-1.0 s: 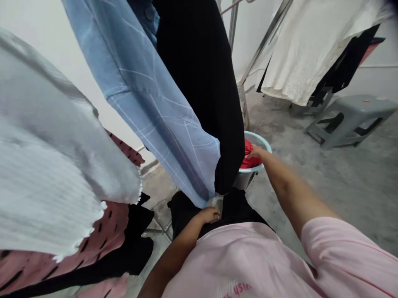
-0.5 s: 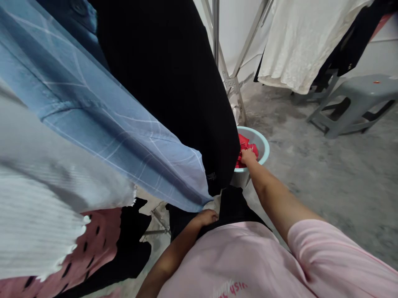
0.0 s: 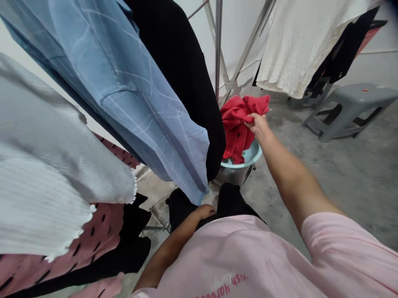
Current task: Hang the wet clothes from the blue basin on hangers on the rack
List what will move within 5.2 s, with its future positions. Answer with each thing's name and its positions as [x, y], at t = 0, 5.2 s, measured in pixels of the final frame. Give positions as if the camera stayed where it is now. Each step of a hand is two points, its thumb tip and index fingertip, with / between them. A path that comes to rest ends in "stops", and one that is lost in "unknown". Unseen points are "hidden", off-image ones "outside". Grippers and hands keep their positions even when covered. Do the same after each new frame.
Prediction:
right hand: [245, 114]/[247, 112] [259, 175]/[252, 174]

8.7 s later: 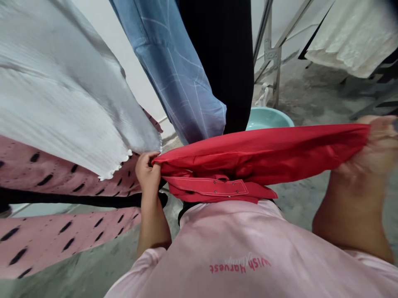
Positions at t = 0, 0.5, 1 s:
red jacket with white stitching: [249, 161] [248, 183] [243, 181]
white wire hanger: hidden [354, 168] [344, 150]
left hand: [157, 161]/[160, 154] [173, 194]/[182, 200] [200, 202]/[208, 185]
right hand: [373, 114]/[354, 135] [325, 164]/[341, 163] [297, 167]/[309, 172]

